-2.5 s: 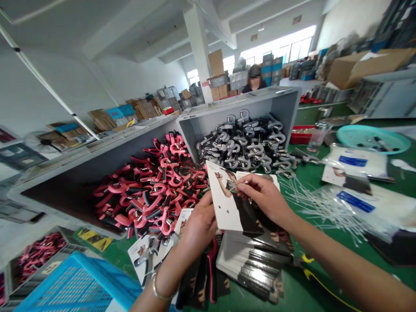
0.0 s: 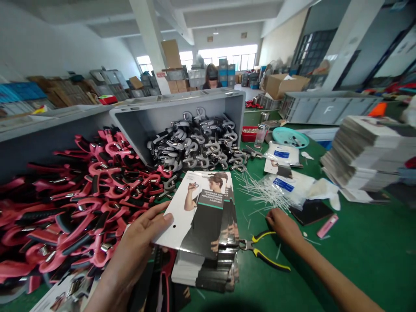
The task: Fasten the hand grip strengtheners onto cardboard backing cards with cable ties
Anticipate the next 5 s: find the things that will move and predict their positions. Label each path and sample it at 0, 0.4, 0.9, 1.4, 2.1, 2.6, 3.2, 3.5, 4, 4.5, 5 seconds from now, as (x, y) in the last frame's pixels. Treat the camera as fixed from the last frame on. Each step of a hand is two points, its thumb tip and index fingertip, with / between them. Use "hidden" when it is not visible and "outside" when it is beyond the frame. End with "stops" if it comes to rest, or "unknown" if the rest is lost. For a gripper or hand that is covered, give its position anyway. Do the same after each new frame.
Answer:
printed cardboard backing card: (196, 215) (200, 206) (200, 206) (198, 214) (192, 228) (203, 221) (200, 227) (195, 231) (193, 237) (190, 239) (198, 212)
white cable tie: hidden hidden (223, 229) (236, 187) (204, 193) (193, 178) (184, 190) (179, 192) (175, 213) (174, 208) (196, 229)
left hand: (175, 217)/(174, 204) (213, 253)/(223, 232) (195, 248)/(200, 248) (161, 228)/(159, 224) (163, 211)/(166, 202) (160, 205)/(173, 202) (152, 255)/(165, 243) (159, 230)/(170, 224) (171, 225)/(160, 204) (159, 210)/(165, 215) (179, 234)/(174, 219)
right hand: (270, 216)/(271, 219) (246, 234)/(243, 233) (203, 245)/(201, 243) (224, 193)/(220, 193) (183, 198)/(177, 199) (179, 193)/(182, 196) (178, 196)/(180, 198) (172, 199)/(174, 200) (170, 222)/(171, 214) (182, 193)/(182, 196) (246, 170)/(246, 170)

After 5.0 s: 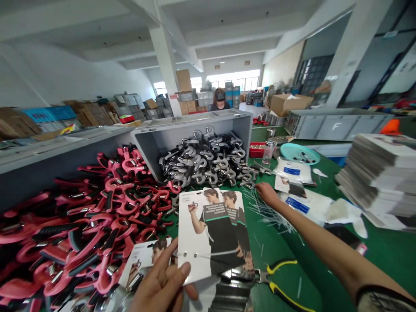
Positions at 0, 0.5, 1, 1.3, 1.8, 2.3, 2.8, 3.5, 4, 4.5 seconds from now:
grey and black hand grip strengthener: (261, 169) (258, 170) (260, 210) (259, 241) (266, 224) (277, 199) (207, 214) (212, 233) stops
white cable tie: hidden hidden hidden hidden hidden hidden (210, 213) (212, 223) (212, 218) (211, 217)
white cable tie: (207, 256) (212, 259) (220, 264) stops
right hand: (256, 188)/(255, 189) (254, 185)/(254, 183) (273, 162)/(265, 171) (262, 218)/(264, 220) unknown

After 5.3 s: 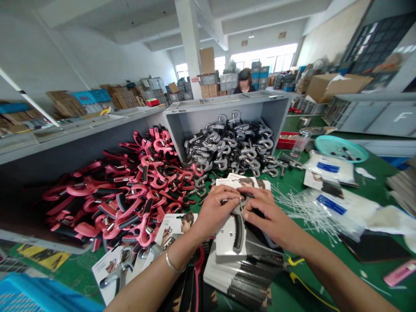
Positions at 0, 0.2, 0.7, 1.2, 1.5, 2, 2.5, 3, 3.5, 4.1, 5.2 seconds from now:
printed cardboard backing card: (240, 226) (240, 226) (247, 218) (247, 223) (243, 215) (238, 215) (239, 214) (242, 214) (241, 215) (243, 219) (244, 206)
grey and black hand grip strengthener: (240, 216) (241, 215) (247, 199) (240, 214) (236, 206) (232, 209) (236, 204) (241, 206) (240, 207) (241, 202) (238, 200)
white cable tie: (256, 244) (256, 244) (256, 244) (256, 244) (239, 218) (229, 222) (233, 218) (239, 220) (238, 222) (232, 222) hidden
left hand: (239, 200)/(244, 200) (240, 202)/(245, 203) (246, 211)/(248, 215) (241, 245)/(226, 223) (218, 235)/(220, 231) (214, 227)/(216, 231) (228, 224)/(231, 222) (233, 223)/(236, 221) (233, 223)/(235, 222) (230, 225)/(229, 228) (215, 227)/(225, 216)
right hand: (244, 213)/(246, 219) (243, 209)/(244, 216) (246, 202)/(241, 193) (256, 222)/(251, 219) (241, 238)/(242, 245) (237, 233)/(239, 241) (237, 223)/(236, 222) (246, 223)/(249, 227) (241, 222)/(242, 225) (235, 223)/(237, 223) (259, 241)/(253, 243)

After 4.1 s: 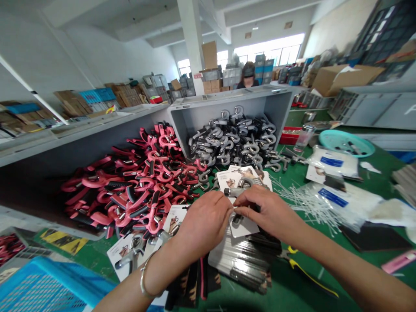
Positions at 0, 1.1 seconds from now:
printed cardboard backing card: (244, 205) (244, 194)
left hand: (232, 211)/(231, 214) (218, 214)/(227, 204)
right hand: (237, 210)/(238, 210) (259, 225)/(253, 227)

